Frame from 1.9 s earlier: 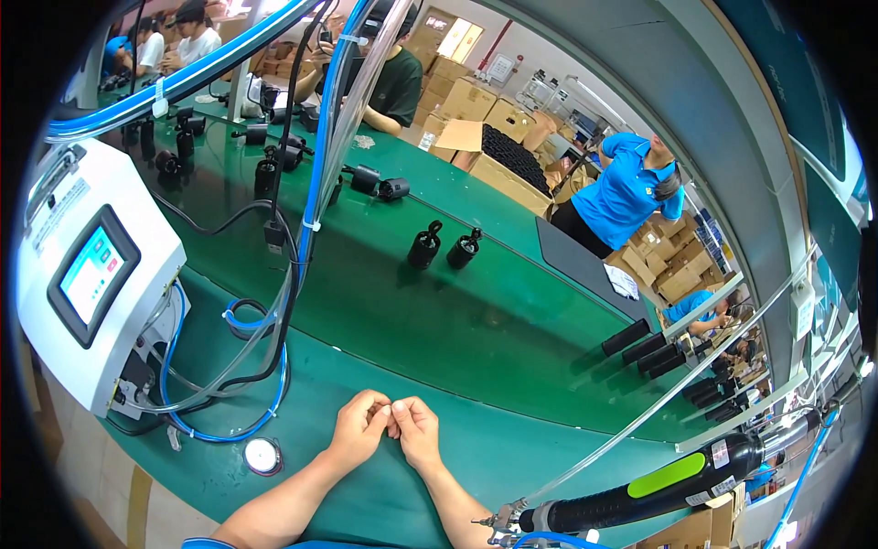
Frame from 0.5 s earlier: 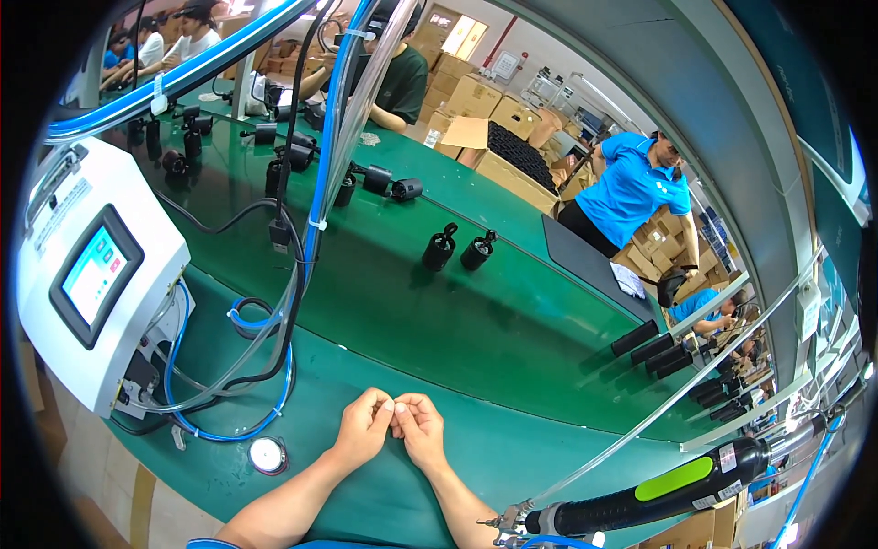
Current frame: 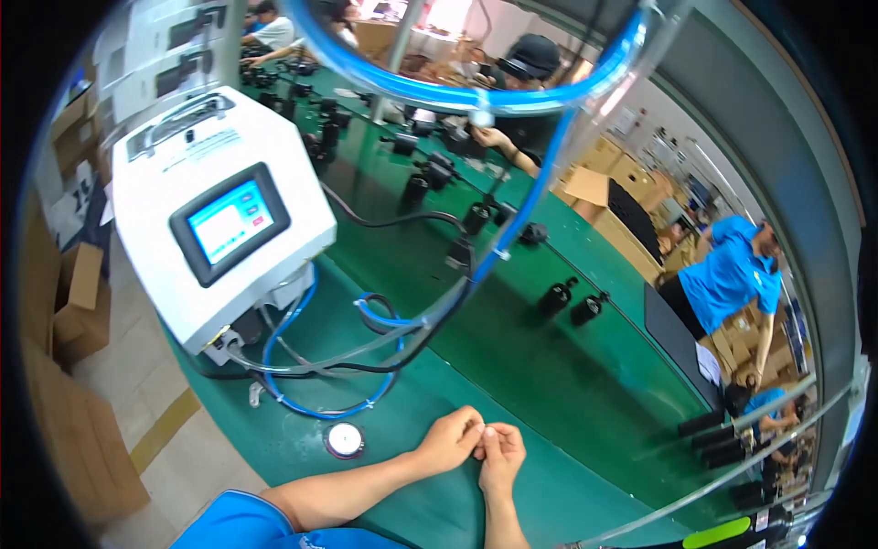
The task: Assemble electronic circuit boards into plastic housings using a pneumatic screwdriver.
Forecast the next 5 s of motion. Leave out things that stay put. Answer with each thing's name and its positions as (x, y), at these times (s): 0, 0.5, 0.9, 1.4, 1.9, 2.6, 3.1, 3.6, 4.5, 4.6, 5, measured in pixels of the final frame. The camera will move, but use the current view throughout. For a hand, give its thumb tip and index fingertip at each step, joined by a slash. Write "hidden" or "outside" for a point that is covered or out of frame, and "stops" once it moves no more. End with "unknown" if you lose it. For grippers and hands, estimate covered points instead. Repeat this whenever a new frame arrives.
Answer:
right hand: (489, 430)/(491, 426) (486, 431)/(494, 431) (477, 434)/(487, 436) (475, 441)/(484, 443) (482, 433)/(493, 439) (473, 436)/(482, 441) (470, 439)/(477, 440) (467, 437)/(473, 438) (465, 436)/(471, 437) (465, 435)/(472, 437) (515, 344)/(518, 338)

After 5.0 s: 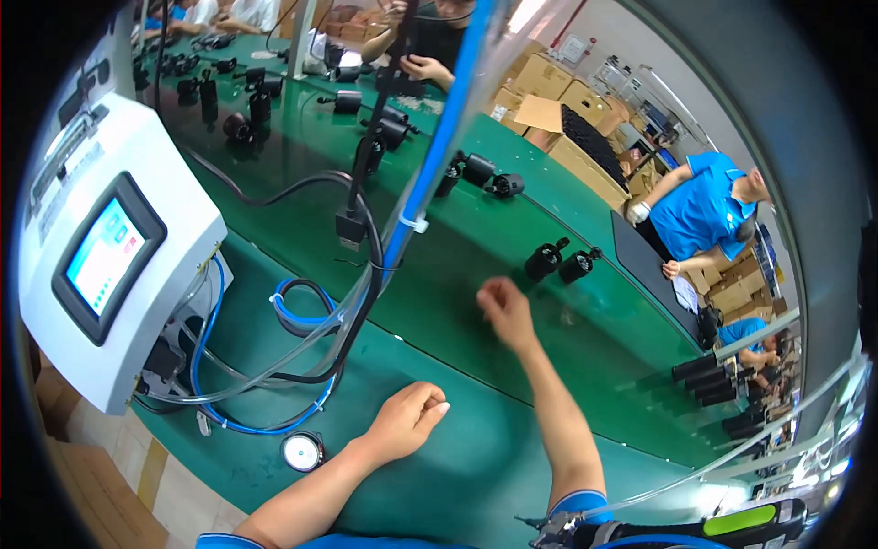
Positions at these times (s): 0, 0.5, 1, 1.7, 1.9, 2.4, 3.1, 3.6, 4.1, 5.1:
black and green pneumatic screwdriver: (713, 533) (713, 533) (713, 533) (713, 533) outside outside (738, 526) (732, 521) (725, 528) (717, 523)
black cylindrical housing with bracket: (508, 185) hidden hidden (450, 417) (455, 427) (437, 426) (444, 489) (433, 509) (433, 509) (426, 469)
left hand: (441, 410)/(439, 405) (443, 420)/(439, 411) (443, 424)/(442, 418) (463, 449)/(460, 392) (463, 462)/(467, 411) (452, 457)/(456, 401) (446, 506)/(456, 467) (470, 505)/(476, 489) (466, 492)/(464, 501) (420, 489)/(431, 443)
right hand: (481, 301)/(484, 294) (484, 196)/(500, 172) (505, 238)/(505, 239) (547, 469)/(532, 455) outside/(713, 501) (667, 535)/(676, 441) (765, 479)/(760, 418) (765, 478)/(759, 420) (758, 491)/(755, 430) (736, 500)/(727, 434)

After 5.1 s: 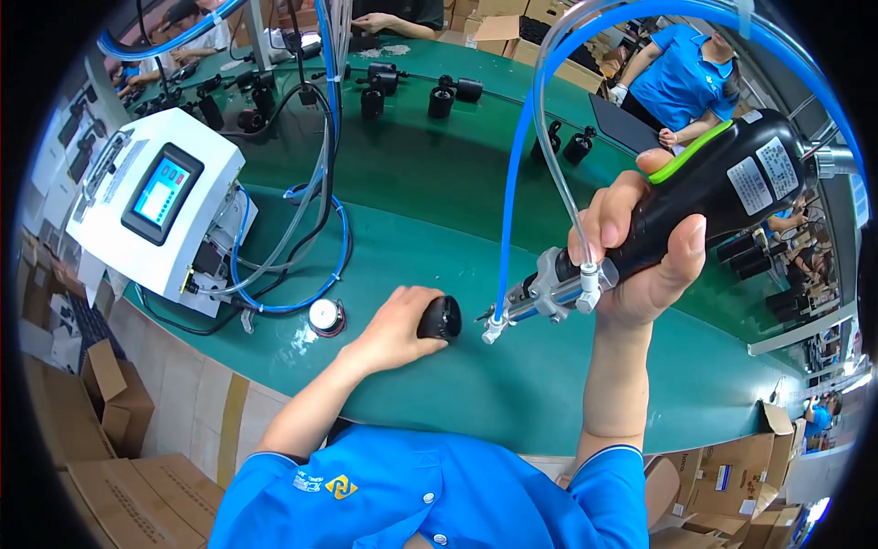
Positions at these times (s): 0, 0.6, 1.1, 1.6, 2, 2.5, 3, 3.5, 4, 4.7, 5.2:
black and green pneumatic screwdriver: (665, 213) (651, 211) (638, 209) (685, 203) (660, 207) (639, 217) (681, 197) (644, 203) (704, 201) (635, 215) (707, 196)
black cylindrical housing with bracket: (438, 318) (448, 337) (450, 339) (436, 331) (434, 332) (434, 335) (441, 342) (447, 344) (423, 329) (424, 332) (423, 320)
left hand: (437, 342)/(437, 290) (456, 367)/(455, 316) (459, 369)/(458, 317) (446, 361)/(441, 308) (444, 364)/(437, 307) (448, 370)/(442, 313) (452, 373)/(452, 316) (458, 375)/(458, 317) (442, 362)/(438, 309) (442, 365)/(437, 309) (440, 353)/(434, 297)

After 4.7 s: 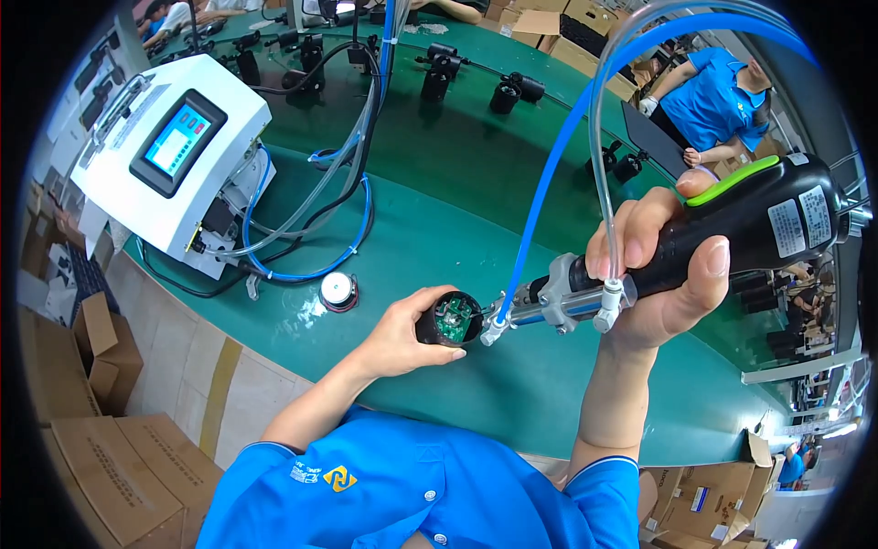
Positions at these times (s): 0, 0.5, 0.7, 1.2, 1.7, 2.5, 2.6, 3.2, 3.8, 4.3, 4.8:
black and green pneumatic screwdriver: (693, 240) (760, 238) (745, 242) (714, 242) (776, 256) (776, 256) (773, 258) (743, 262) (717, 239) (710, 274) (731, 313)
black cylindrical housing with bracket: (449, 320) (448, 307) (454, 312) (460, 317) (480, 243) (546, 129) (552, 136) stops
left hand: (456, 354)/(456, 296) (455, 342)/(454, 283) (460, 343)/(459, 284) (465, 350)/(468, 290) (475, 262)/(487, 230) (544, 160)/(553, 156) (537, 184)/(551, 174) (487, 292)/(493, 266) (444, 242)/(451, 235) (450, 275)/(446, 274) (414, 274)/(412, 297)
right hand: (728, 244)/(685, 163) (793, 235)/(754, 149) (786, 252)/(743, 154) (746, 252)/(700, 159) (791, 263)/(763, 192) (761, 268)/(757, 242) (756, 269)/(751, 240) (712, 259)/(754, 253) (718, 245)/(755, 211) (704, 290)/(741, 269) (655, 448)/(667, 460)

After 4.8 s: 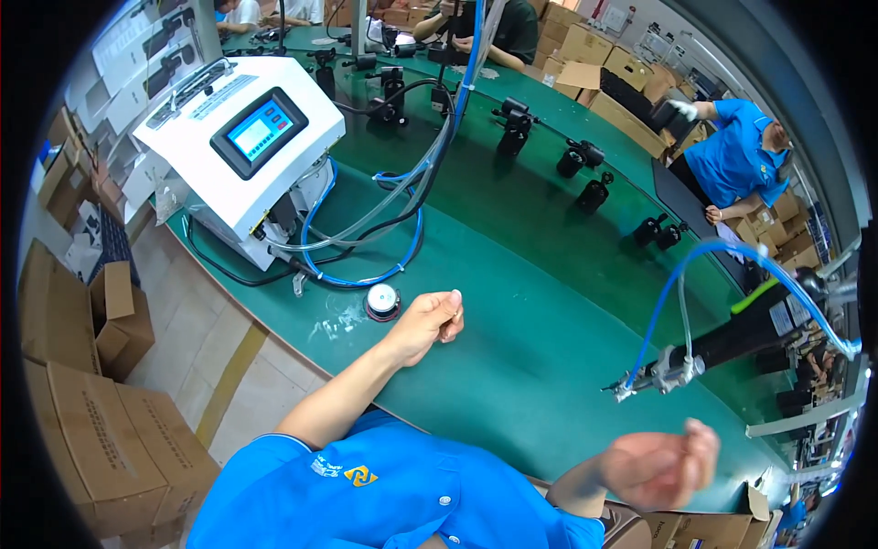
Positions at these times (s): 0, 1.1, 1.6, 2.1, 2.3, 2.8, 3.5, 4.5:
black cylindrical housing with bracket: (590, 154) (590, 154) (580, 154) (510, 104) (513, 112) (493, 111) (470, 106) (465, 143)
black cylindrical housing with bracket: (519, 122) (519, 122) (519, 122) (519, 122) (515, 123) (505, 125) (495, 133) (486, 190)
black cylindrical housing with bracket: (514, 110) (514, 110) (514, 110) (514, 110) (514, 110) (479, 105) hidden (486, 171)
left hand: (459, 302)/(454, 322) (463, 295)/(466, 284) (453, 301)/(458, 283) (448, 305)/(451, 291) (452, 306)/(455, 293) (451, 306)/(453, 297) (445, 297)/(448, 289) (456, 285)/(457, 282)
right hand: (672, 453)/(683, 459) (604, 144)/(605, 134) (586, 165)/(585, 150) (511, 101)/(510, 107) (511, 112)/(515, 115) (491, 110)/(495, 118) (470, 102)/(476, 111) (461, 143)/(472, 148)

